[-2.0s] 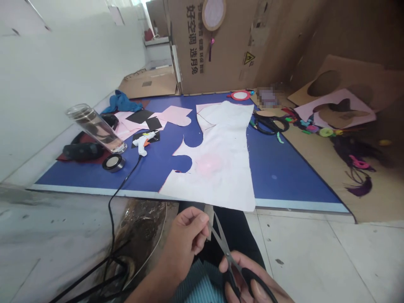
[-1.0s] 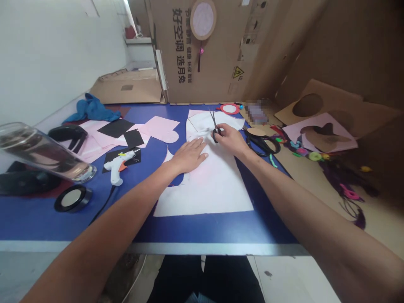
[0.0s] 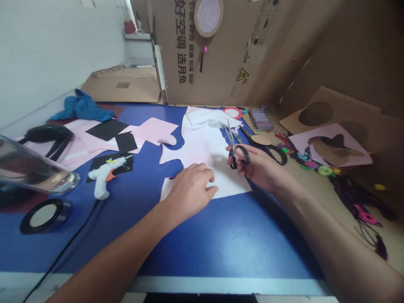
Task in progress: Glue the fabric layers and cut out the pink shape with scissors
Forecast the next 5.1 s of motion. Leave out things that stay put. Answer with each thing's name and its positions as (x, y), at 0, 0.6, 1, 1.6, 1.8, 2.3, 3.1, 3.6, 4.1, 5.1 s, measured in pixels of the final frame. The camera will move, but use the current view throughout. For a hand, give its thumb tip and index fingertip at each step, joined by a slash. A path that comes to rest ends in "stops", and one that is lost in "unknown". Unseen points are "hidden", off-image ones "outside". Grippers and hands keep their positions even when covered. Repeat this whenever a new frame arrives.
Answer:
black-handled scissors: (235, 150) (239, 160) (238, 164) (238, 158) (240, 156) (240, 153) (254, 159) (265, 170) (252, 177) (242, 177)
white fabric with pink patch: (202, 158) (204, 162) (202, 164) (205, 166) (206, 167) (208, 162) (200, 165) (203, 159) (198, 167) (188, 172)
left hand: (213, 186)/(211, 187) (215, 194)/(215, 201) (221, 192)/(219, 199) (178, 158)/(180, 159) (181, 167)/(178, 172) (207, 180)/(205, 178) (211, 194)/(214, 201) (201, 184)/(203, 191) (235, 203)/(228, 188) (230, 197)/(223, 189)
right hand: (233, 152)/(228, 151) (236, 160)/(229, 162) (237, 165)/(230, 167) (233, 159)/(229, 162) (233, 157)/(231, 159) (234, 160)/(236, 159) (250, 166)/(248, 168) (262, 173)/(260, 180) (253, 181)/(247, 186) (242, 179)/(238, 184)

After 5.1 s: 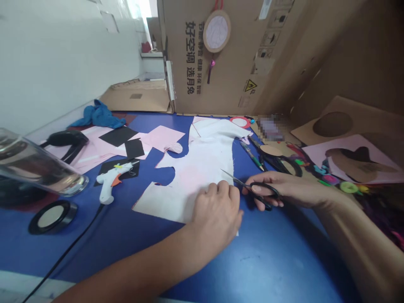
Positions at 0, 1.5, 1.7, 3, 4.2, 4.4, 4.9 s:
black-handled scissors: (250, 189) (246, 200) (247, 200) (250, 206) (236, 204) (232, 203) (231, 204)
white fabric with pink patch: (193, 179) (186, 186) (186, 186) (185, 188) (183, 191) (182, 192) (181, 195)
left hand: (236, 209)/(230, 200) (210, 206)/(218, 208) (209, 208)/(217, 211) (210, 202)/(217, 207) (210, 209)/(221, 212) (213, 211)/(223, 211) (214, 216)/(223, 218)
right hand: (250, 190)/(246, 196) (244, 202)/(240, 208) (245, 202)/(241, 208) (249, 210)/(244, 215) (234, 209)/(234, 214) (230, 208)/(232, 215) (227, 211)/(229, 214)

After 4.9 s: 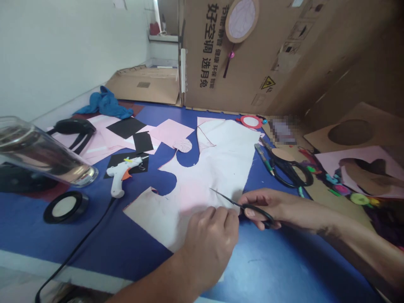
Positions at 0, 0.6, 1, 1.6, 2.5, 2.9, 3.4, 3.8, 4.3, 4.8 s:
black-handled scissors: (244, 208) (237, 204) (234, 201) (227, 197) (220, 191) (220, 191) (219, 188) (218, 186) stops
white fabric with pink patch: (192, 194) (192, 197) (193, 198) (194, 200) (195, 207) (196, 208) (198, 211) (200, 213) stops
left hand: (226, 217)/(235, 220) (230, 219)/(239, 219) (233, 223)/(239, 224) (236, 225)/(242, 226) (245, 233)/(244, 235) (248, 233)/(246, 239) (251, 239)/(247, 244) (252, 242)/(250, 248) (254, 247)/(251, 251) (260, 256)/(251, 258)
right hand: (242, 215)/(240, 217) (237, 208)/(243, 214) (232, 206)/(240, 211) (225, 200)/(234, 207) (219, 194)/(227, 200) (219, 195)/(225, 200) (216, 190)/(225, 198) (216, 190)/(224, 196) (216, 186)/(223, 192) (217, 187)/(218, 194)

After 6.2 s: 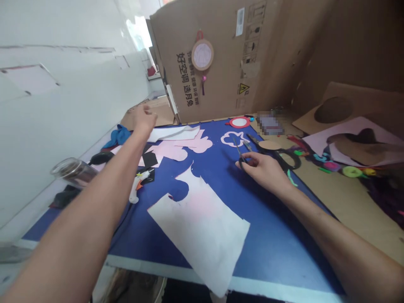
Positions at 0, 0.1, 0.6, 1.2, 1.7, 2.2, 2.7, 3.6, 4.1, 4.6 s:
black-handled scissors: (242, 158) (243, 162) (243, 169) (223, 169) (223, 169) (223, 169) (223, 169) (223, 169) (237, 173) (237, 173)
white fabric with pink patch: (202, 221) (202, 221) (204, 219) (207, 218) (213, 207) (215, 202) (216, 206) (212, 204) (211, 202) (210, 199)
left hand: (162, 120)/(162, 115) (173, 131)/(173, 126) (196, 178)/(207, 179) (206, 175)/(210, 178) (203, 164)/(204, 156) (206, 167)/(207, 164) (216, 181)/(210, 182) (215, 176)/(217, 165) unknown
right hand: (237, 163)/(238, 162) (240, 168)/(240, 163) (246, 174)/(244, 173) (211, 181)/(214, 184) (213, 179)/(220, 179) (217, 174)/(222, 173) (223, 164)/(225, 163) (258, 162)/(251, 155) (249, 172)/(244, 166) (246, 178)/(242, 170)

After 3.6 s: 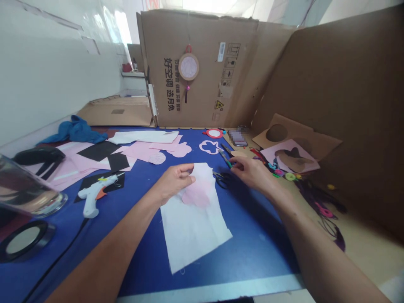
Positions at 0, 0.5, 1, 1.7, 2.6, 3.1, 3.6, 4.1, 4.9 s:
black-handled scissors: (220, 178) (218, 177) (218, 177) (221, 187) (220, 177) (204, 199) (201, 180) (218, 172) (230, 180)
white fabric with pink patch: (194, 210) (193, 208) (192, 205) (191, 203) (189, 210) (187, 217) (187, 217) (189, 214) (189, 206)
right hand: (233, 169)/(227, 162) (225, 177)/(220, 173) (223, 183)/(219, 176) (229, 182)/(227, 181) (232, 179)/(229, 181) (215, 183)/(203, 191) (203, 178)/(199, 175) (217, 184)/(213, 175) (230, 190)/(230, 185)

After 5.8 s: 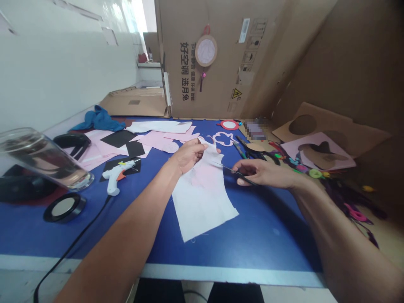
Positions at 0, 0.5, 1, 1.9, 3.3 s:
black-handled scissors: (236, 173) (235, 173) (235, 173) (231, 171) (226, 172)
right hand: (234, 183)/(234, 177) (235, 183)/(233, 177) (235, 184)/(233, 177) (232, 181)/(230, 175) (226, 180)/(226, 175)

